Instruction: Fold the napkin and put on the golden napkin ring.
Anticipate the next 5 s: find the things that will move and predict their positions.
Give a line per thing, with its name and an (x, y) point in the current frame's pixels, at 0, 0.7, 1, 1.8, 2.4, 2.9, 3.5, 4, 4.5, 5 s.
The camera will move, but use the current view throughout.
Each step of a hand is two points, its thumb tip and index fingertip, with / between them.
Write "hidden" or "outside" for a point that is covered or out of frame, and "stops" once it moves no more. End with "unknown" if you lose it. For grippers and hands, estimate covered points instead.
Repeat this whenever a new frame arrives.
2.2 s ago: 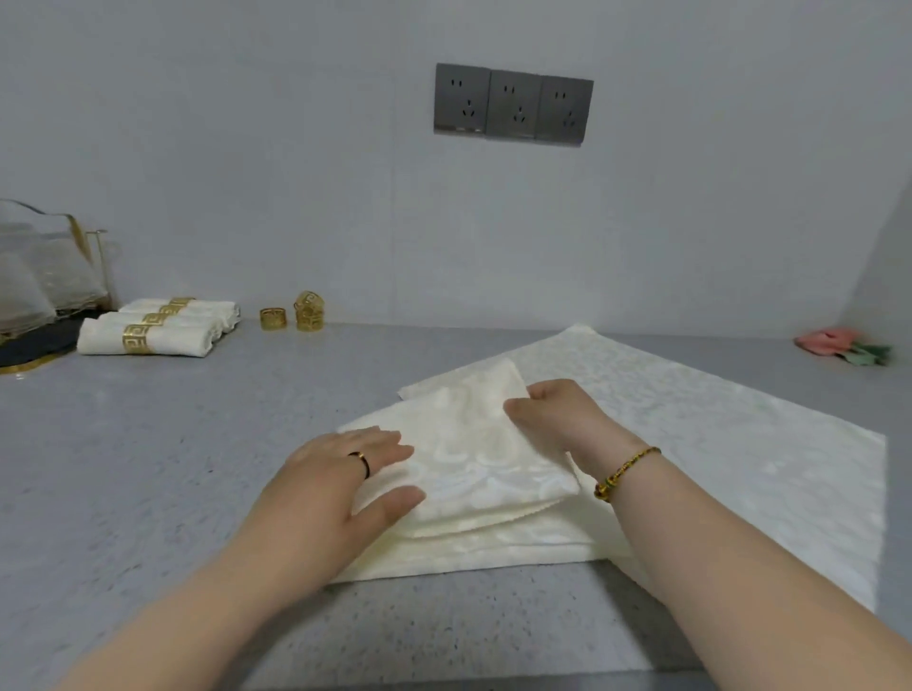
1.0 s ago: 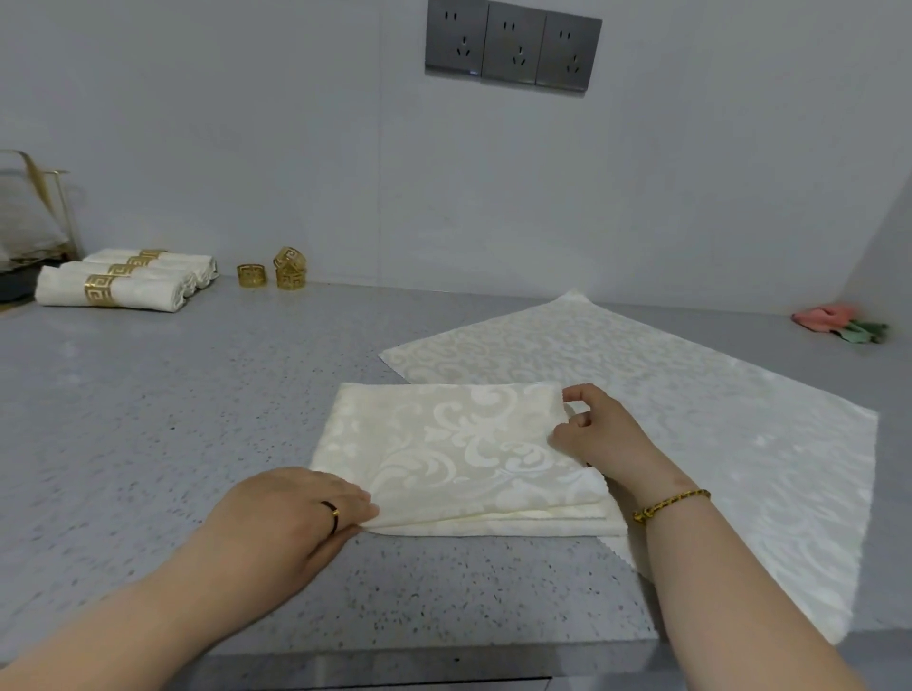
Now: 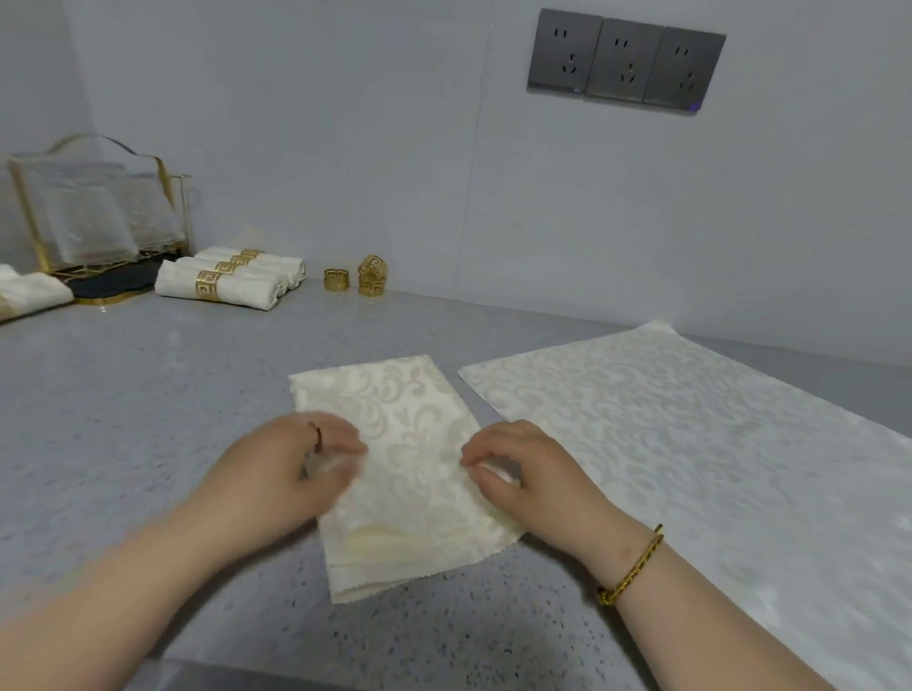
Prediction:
cream patterned cloth napkin: (406, 477) (412, 463) (411, 453) (448, 430) (445, 426) (442, 426) (440, 420) (442, 429) (432, 436) (428, 433)
left hand: (377, 456)/(379, 455) (339, 544)/(356, 489) (354, 585)/(351, 523) (384, 429)/(336, 456) (386, 438)/(366, 461) (365, 462)/(384, 467) (369, 464)/(384, 445) (377, 434)/(314, 462) (365, 423)/(355, 412) (382, 468)/(393, 429)
right hand: (464, 457)/(449, 453) (473, 552)/(481, 505) (498, 487)/(484, 481) (531, 455)/(538, 466) (522, 433)/(516, 438) (527, 480)/(507, 484) (520, 459)/(491, 436) (517, 440)/(518, 459) (501, 436)/(510, 430) (489, 467)/(480, 428)

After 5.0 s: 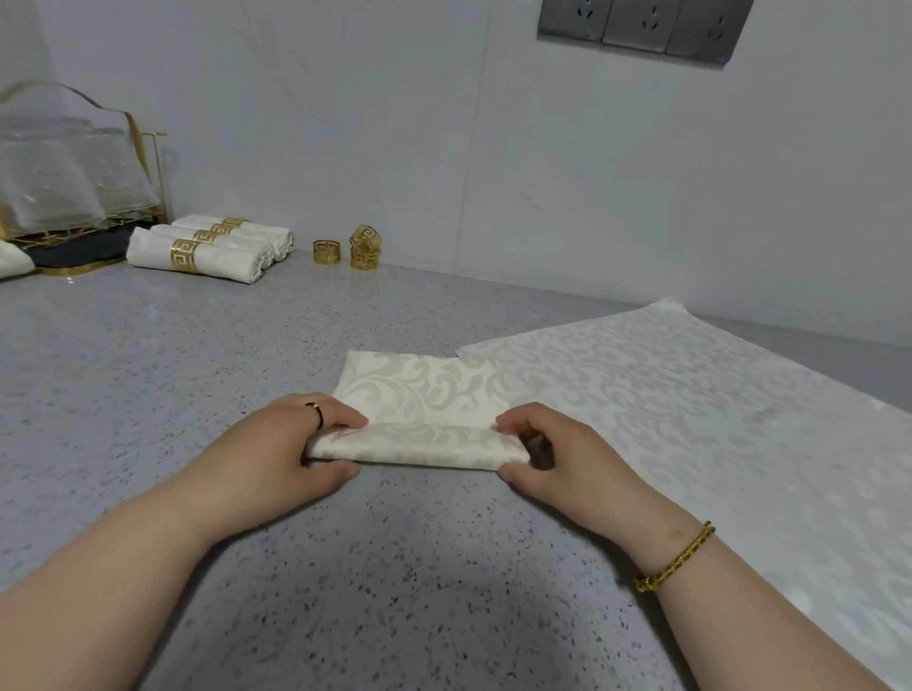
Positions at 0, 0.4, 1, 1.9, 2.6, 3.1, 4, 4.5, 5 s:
cream patterned cloth napkin: (423, 420) (431, 431) (433, 431) (431, 441) (438, 460) (442, 460) (369, 437) (377, 448) (222, 377)
left hand: (372, 459)/(384, 416) (369, 409)/(372, 396) (373, 475)/(384, 417) (372, 401)/(374, 385) (398, 450)/(396, 449) (420, 460)/(453, 406) (520, 469)/(493, 457) (517, 457)/(520, 420) (348, 351)/(350, 334)
right hand: (491, 458)/(482, 414) (508, 417)/(515, 418) (503, 461)/(493, 423) (508, 427)/(489, 408) (489, 437)/(486, 437) (493, 424)/(481, 408) (506, 455)/(510, 441) (508, 449)/(513, 433) (502, 417)/(498, 429)

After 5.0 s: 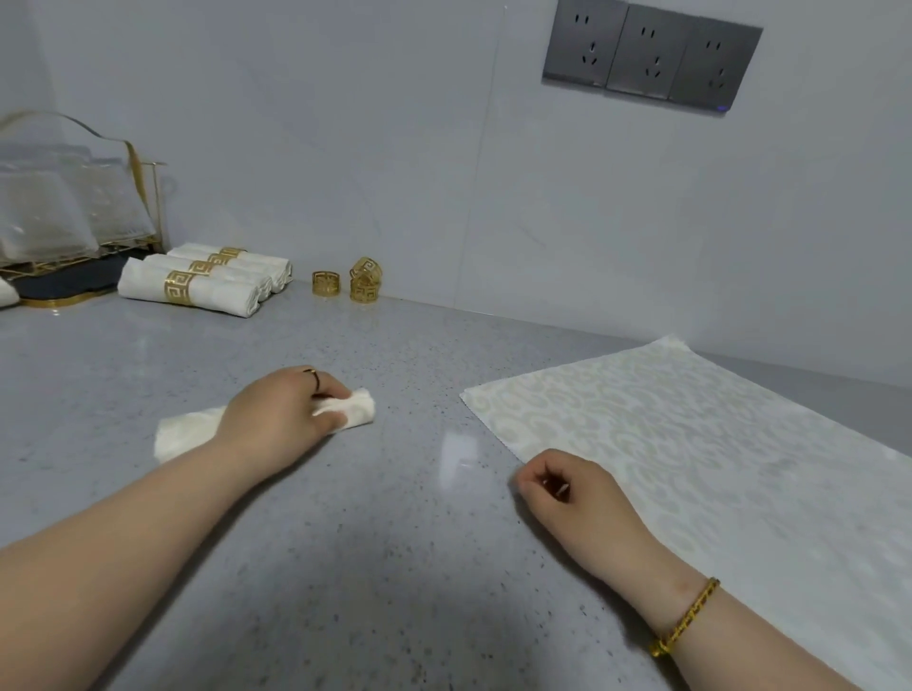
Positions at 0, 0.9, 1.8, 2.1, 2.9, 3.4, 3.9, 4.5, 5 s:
cream patterned cloth napkin: (214, 429) (201, 417) (207, 414) (208, 420) (360, 419) (359, 424) (257, 460) (248, 465) (398, 438)
golden napkin ring: (366, 269) (358, 271) (360, 300) (373, 411) (430, 389) (411, 411) (388, 433) (396, 455) (363, 435)
left hand: (350, 399)/(352, 379) (330, 421)/(338, 409) (341, 382)/(348, 374) (339, 387)/(338, 371) (393, 420)/(386, 396) (407, 452)/(391, 375) (433, 461)/(437, 377) (444, 498)/(433, 449) (396, 459)/(407, 410)
right hand: (513, 476)/(511, 491) (363, 264)/(375, 255) (372, 313)/(380, 311) (392, 440)/(401, 418) (411, 425)/(447, 371) (398, 435)/(432, 380) (391, 426)/(414, 393) (409, 450)/(417, 457) (462, 425)/(472, 432)

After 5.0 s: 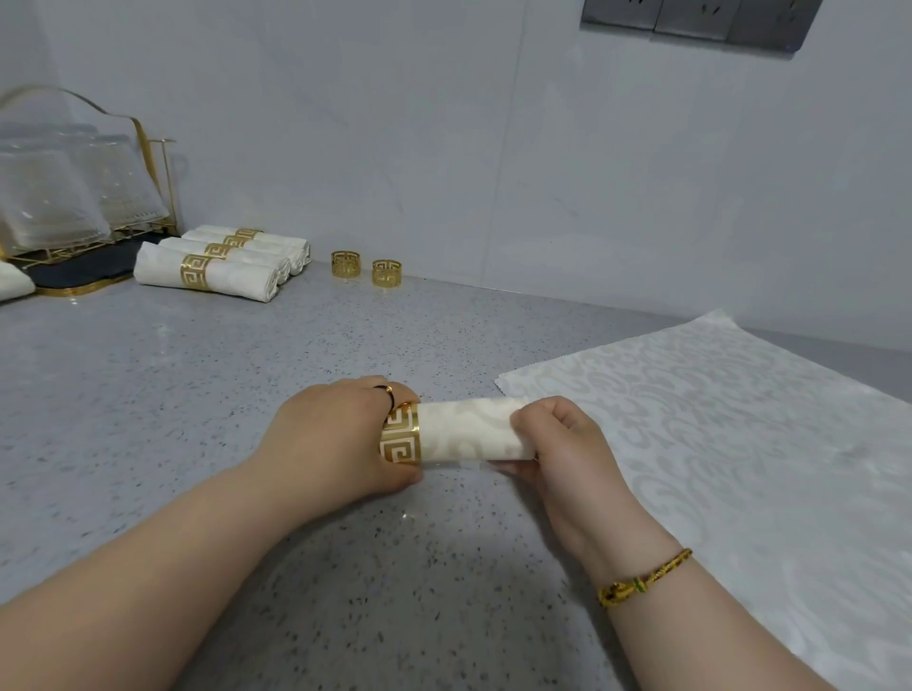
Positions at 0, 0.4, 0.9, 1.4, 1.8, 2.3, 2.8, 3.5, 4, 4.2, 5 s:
cream patterned cloth napkin: (435, 432) (436, 434) (422, 451) (387, 462) (386, 460) (349, 407) (177, 313) (160, 280) (154, 280) (173, 283) (173, 283)
golden napkin ring: (400, 433) (402, 438) (413, 451) (421, 460) (420, 458) (379, 407) (191, 314) (169, 280) stops
left hand: (433, 454)/(442, 401) (453, 466)/(453, 375) (421, 493)/(433, 373) (331, 552)/(351, 449) (327, 541)/(349, 451) (170, 371)/(184, 362) (108, 361)/(119, 341) (104, 358)/(119, 337) (104, 360)/(119, 341) (107, 361)/(120, 341) (349, 412)/(357, 407)
right hand: (504, 416)/(517, 425) (483, 417)/(499, 406) (446, 476)/(436, 408) (418, 484)/(404, 417) (409, 467)/(401, 404) (355, 418)/(357, 361) (179, 316)/(199, 289) (169, 289)/(184, 262) (155, 290)/(179, 250) (167, 294)/(196, 261) (585, 463)/(593, 434)

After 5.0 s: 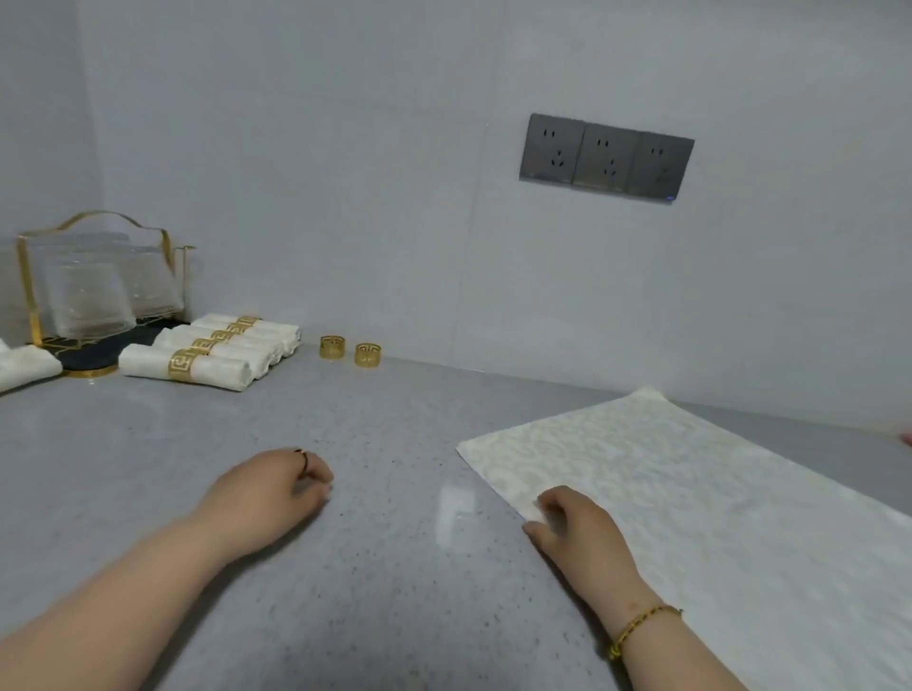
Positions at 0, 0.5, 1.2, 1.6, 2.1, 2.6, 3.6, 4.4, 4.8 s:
cream patterned cloth napkin: (705, 520) (719, 520) (744, 535) (705, 545) (704, 553) (561, 586) (438, 560) (417, 540) (439, 531)
left hand: (335, 472)/(342, 468) (447, 517)/(451, 486) (456, 522)/(448, 439) (459, 545)/(458, 544) (367, 477)/(408, 467) (264, 562)/(262, 584) (264, 513)/(268, 480) (238, 459)/(250, 456) (461, 584)/(445, 505)
right hand: (523, 512)/(531, 489) (550, 501)/(543, 504) (584, 460)/(574, 478) (477, 520)/(465, 526) (536, 567)/(504, 547) (605, 660)/outside (569, 515)/(549, 514) (552, 496)/(538, 499) (552, 483)/(542, 482)

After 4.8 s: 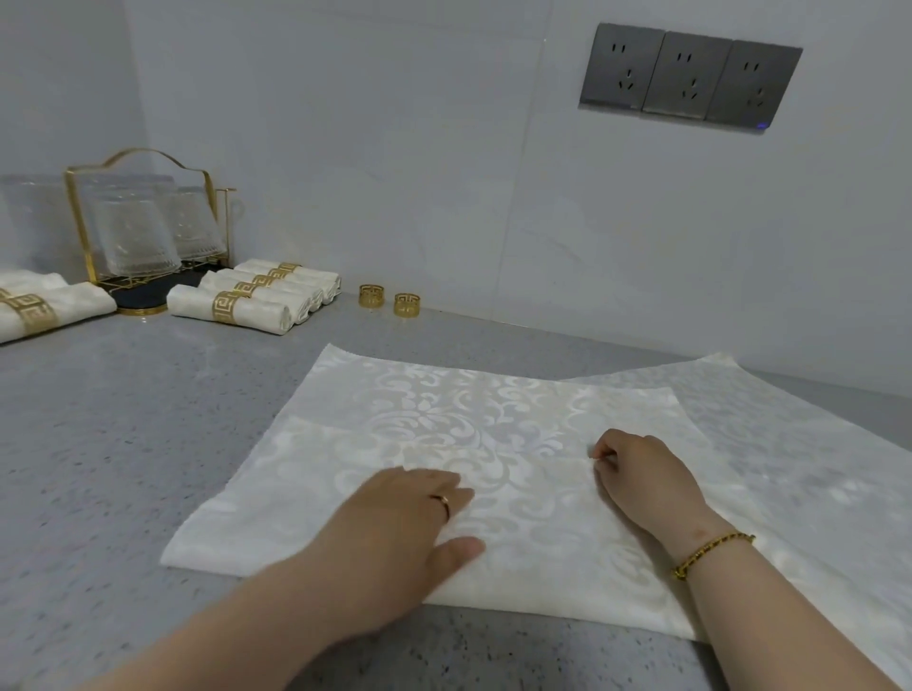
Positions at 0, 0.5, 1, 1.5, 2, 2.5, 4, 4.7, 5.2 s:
cream patterned cloth napkin: (477, 484) (481, 487) (479, 481) (474, 462) (474, 462) (474, 462) (426, 430) (458, 491) (476, 508)
left hand: (502, 540)/(485, 457) (456, 568)/(474, 466) (448, 553)/(456, 458) (442, 513)/(444, 444) (356, 455)/(338, 411) (420, 449)/(402, 410) (436, 431)/(425, 372) (292, 519)/(319, 508) (316, 486)/(345, 463)
right hand: (601, 444)/(590, 442) (612, 447)/(603, 433) (657, 436)/(644, 419) (463, 527)/(459, 444) (520, 493)/(547, 445) (550, 481)/(586, 446) (516, 325)/(513, 326) (550, 599)/(554, 579) (605, 552)/(631, 510)

